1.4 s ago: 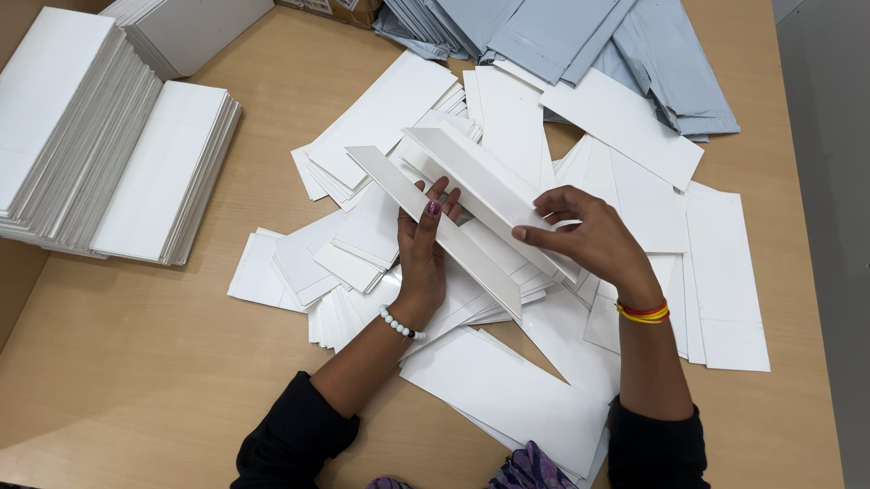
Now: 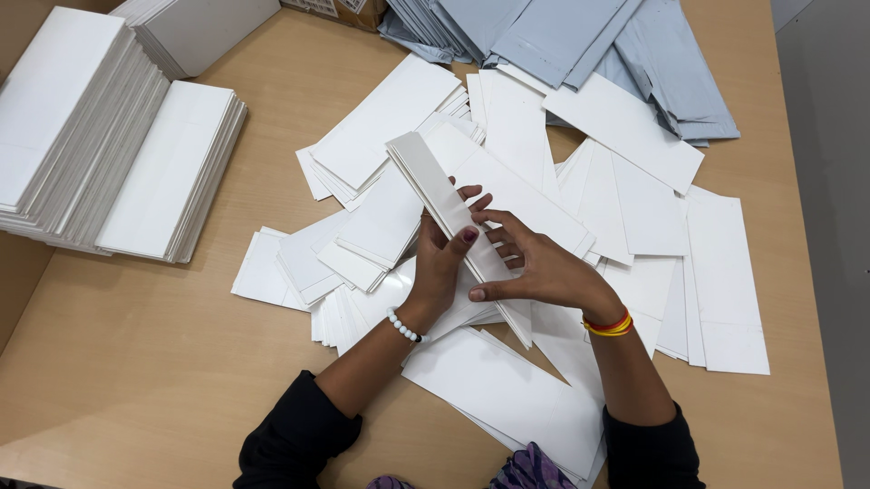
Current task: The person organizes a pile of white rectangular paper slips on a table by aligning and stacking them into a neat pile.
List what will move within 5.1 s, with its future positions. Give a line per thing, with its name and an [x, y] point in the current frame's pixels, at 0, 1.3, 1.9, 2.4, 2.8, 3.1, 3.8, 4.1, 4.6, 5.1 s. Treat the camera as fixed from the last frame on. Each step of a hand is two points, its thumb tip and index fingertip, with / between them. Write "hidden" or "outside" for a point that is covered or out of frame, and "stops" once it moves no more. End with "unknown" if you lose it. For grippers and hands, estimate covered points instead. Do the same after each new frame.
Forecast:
bundle of white paper slips: [459, 234] [521, 225] [518, 222] [532, 209] [531, 224] [523, 231] [286, 108] [175, 139] [168, 158] [171, 160]
left hand: [471, 227]/[451, 181] [516, 313]/[502, 181] [513, 313]/[504, 182] [414, 218]/[430, 157] [476, 280]/[483, 188] [464, 270]/[482, 196] [291, 189]/[240, 122] [209, 193]/[140, 163] [203, 199]/[136, 179] [205, 201]/[139, 180]
right hand: [474, 300]/[479, 214] [495, 316]/[484, 210] [497, 316]/[484, 214] [526, 270]/[564, 171] [534, 271]/[547, 178] [529, 280]/[533, 181] [502, 250]/[555, 164] [503, 246]/[557, 159] stops

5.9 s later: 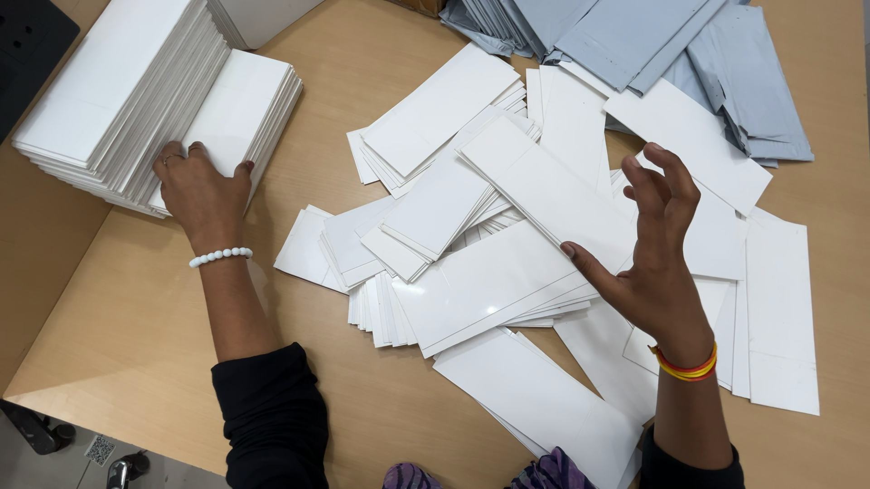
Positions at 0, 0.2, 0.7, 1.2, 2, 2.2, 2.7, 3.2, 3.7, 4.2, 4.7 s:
bundle of white paper slips: [551, 196] [551, 196] [551, 196] [552, 196] [546, 202] [563, 239] [574, 198] [572, 201] [565, 200] stops
left hand: [250, 169]/[201, 157] [250, 169]/[201, 157] [327, 138]/[298, 99] [394, 171]/[387, 131] [430, 184]/[427, 128] [458, 204]/[460, 146] [435, 168]/[435, 141] [460, 177]/[466, 157] [458, 180]/[463, 160] [460, 183]/[456, 173] [468, 183]/[468, 150]
right hand: [562, 250]/[623, 161] [580, 246]/[620, 163] [550, 255]/[597, 192] [553, 253]/[598, 193] [593, 259]/[590, 210] [617, 277]/[571, 231] [752, 175]/[629, 168] [744, 184]/[683, 181] [690, 182]/[657, 188] [675, 184]/[650, 191] [659, 184]/[646, 186]

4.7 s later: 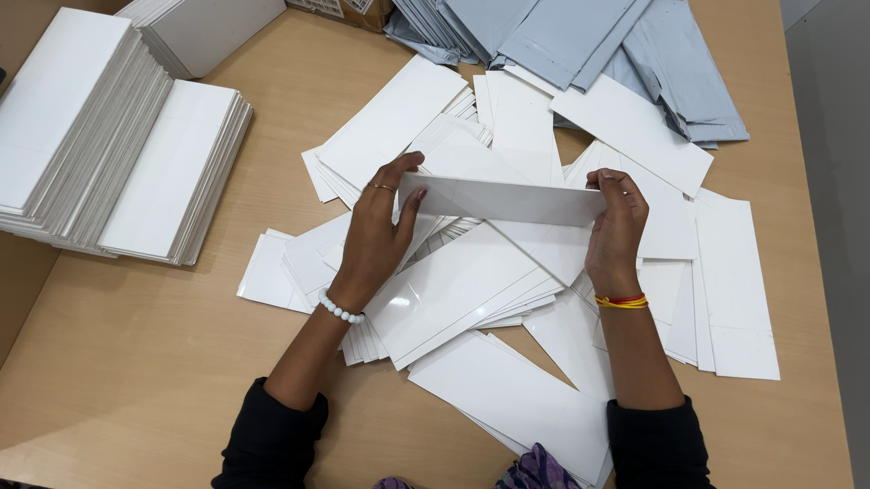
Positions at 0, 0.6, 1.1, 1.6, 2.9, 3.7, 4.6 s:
bundle of white paper slips: [503, 201] [487, 203] [488, 214] [308, 121] [160, 164] stops
left hand: [420, 192]/[417, 159] [413, 191]/[422, 177] [445, 236]/[468, 202] [299, 157]/[295, 127] [172, 188]/[164, 162] [189, 184]/[179, 171] [196, 187]/[184, 183]
right hand: [605, 176]/[594, 179] [555, 202]/[553, 192] [539, 214]/[538, 210] [555, 202]/[549, 198] [549, 204]/[544, 200] [548, 204]/[543, 200] [546, 201]/[545, 189]

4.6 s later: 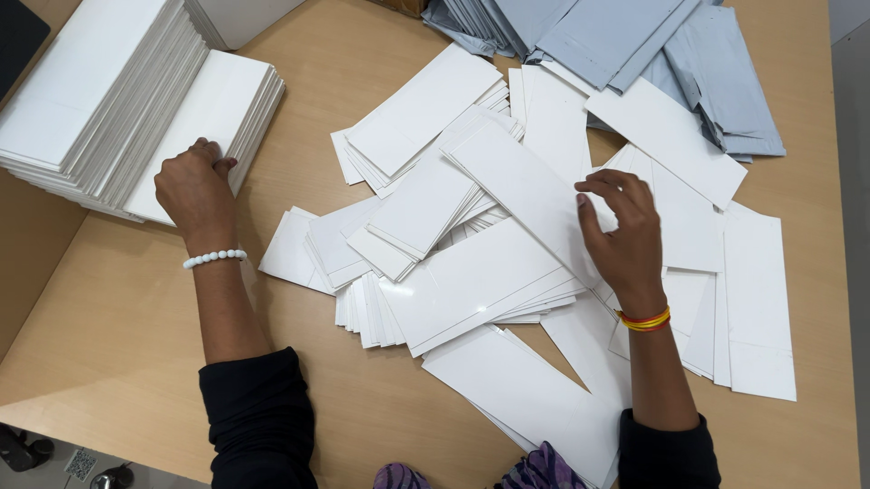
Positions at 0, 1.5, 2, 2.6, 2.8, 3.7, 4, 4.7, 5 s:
bundle of white paper slips: [525, 197] [538, 199] [520, 228] [536, 222] stops
left hand: [226, 160]/[214, 155] [414, 183]/[418, 156] [430, 197]/[439, 185] [426, 198]/[426, 180] [428, 198]/[427, 181] [419, 193]/[418, 179] [421, 198]/[423, 182] [415, 193]/[415, 184] [415, 193]/[415, 184]
right hand: [580, 201]/[580, 189] [546, 244]/[576, 205] [558, 256]/[546, 221] [597, 240]/[604, 229] [605, 233]/[612, 217] [605, 234]/[617, 220] [605, 241]/[613, 219] [623, 245]/[630, 227] [612, 239]/[625, 225]

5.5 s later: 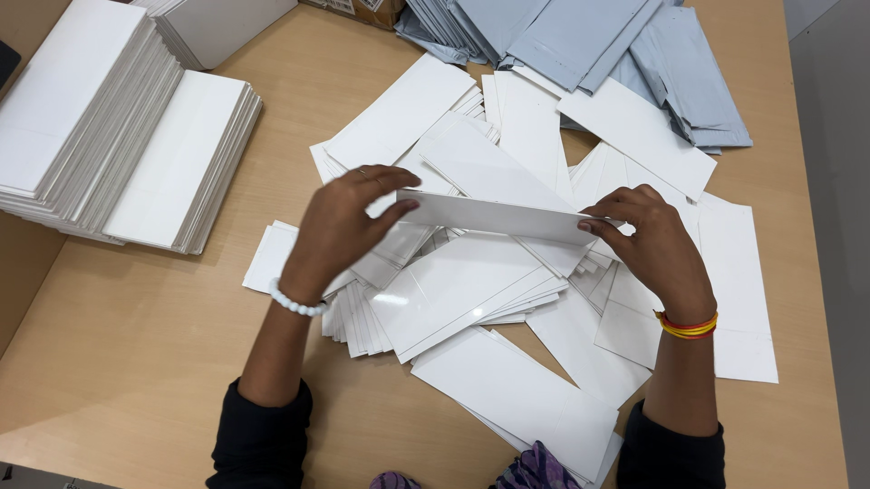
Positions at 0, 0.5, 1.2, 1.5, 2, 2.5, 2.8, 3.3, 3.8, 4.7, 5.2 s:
bundle of white paper slips: [503, 219] [494, 219] [486, 222] [379, 162] [190, 130] [167, 152] [169, 154] [171, 154] [174, 153] [171, 154] [174, 162]
left hand: [414, 204]/[413, 186] [413, 210]/[429, 199] [434, 237]/[462, 213] [357, 181]/[373, 155] [194, 148]/[186, 128] [190, 172]/[178, 149] [193, 175]/[187, 153] [197, 174]/[193, 161] [202, 174]/[196, 164] [226, 159]/[199, 149] [297, 144]/[293, 124]
right hand: [581, 226]/[586, 217] [583, 228]/[584, 220] [559, 230]/[558, 219] [554, 222]/[564, 185] [552, 222]/[551, 208] [553, 220]/[552, 207] [554, 220]/[552, 208] [554, 220]/[552, 208] [553, 218]/[551, 207] [518, 258]/[556, 198] [530, 252]/[554, 199]

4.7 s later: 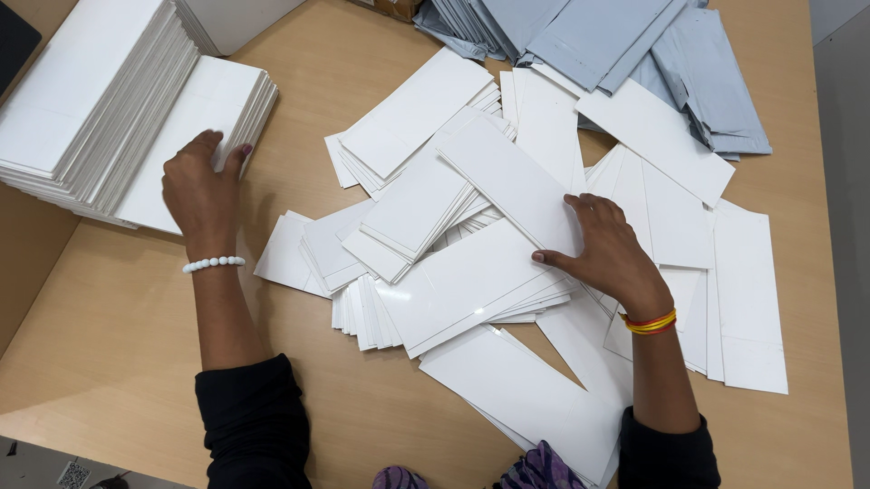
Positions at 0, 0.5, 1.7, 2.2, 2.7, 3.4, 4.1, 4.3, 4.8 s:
bundle of white paper slips: [518, 190] [518, 191] [531, 198] [523, 217] [524, 219] [527, 222] [514, 215] [510, 218] [375, 118]
left hand: [243, 149]/[217, 138] [318, 137]/[315, 117] [453, 176]/[467, 145] [449, 186]/[461, 179] [442, 182]/[450, 180] [445, 187]/[458, 180] [462, 206]/[476, 192] [466, 211]/[487, 192] [337, 151]/[373, 123]
right hand: [532, 260]/[572, 201] [544, 255]/[571, 202] [590, 231]/[592, 218] [578, 244]/[581, 230] [583, 243]/[589, 227] [603, 251]/[598, 229] [590, 235]/[574, 216] [601, 227]/[576, 211] [587, 219]/[588, 191]

